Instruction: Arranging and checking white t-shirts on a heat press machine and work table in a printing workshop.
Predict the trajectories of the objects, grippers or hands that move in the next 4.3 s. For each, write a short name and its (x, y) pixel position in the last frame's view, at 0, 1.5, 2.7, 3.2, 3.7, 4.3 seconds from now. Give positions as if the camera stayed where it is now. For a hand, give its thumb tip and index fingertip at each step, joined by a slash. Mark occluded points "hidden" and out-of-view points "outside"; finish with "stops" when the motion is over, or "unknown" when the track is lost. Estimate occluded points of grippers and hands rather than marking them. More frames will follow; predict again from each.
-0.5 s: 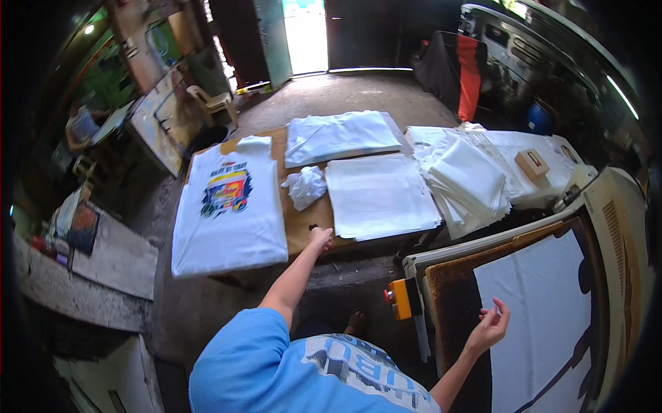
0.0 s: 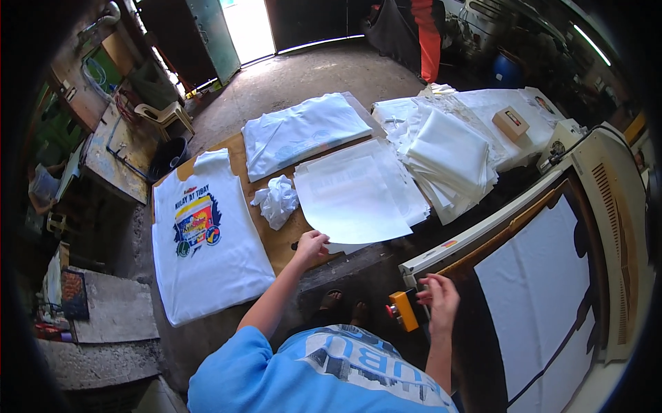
white transfer paper sheet: (352, 201) (556, 292) (557, 279) (557, 278) stops
left hand: (327, 237)/(326, 242) (528, 278)/(521, 278) (525, 261)/(521, 257) (527, 261)/(521, 256) (499, 254)/(492, 251) (348, 244)/(346, 252)
right hand: (436, 280)/(429, 277) (544, 345)/(543, 345) (547, 329)/(551, 329) (546, 329)/(550, 330) (540, 320)/(547, 315) (510, 293)/(512, 288)

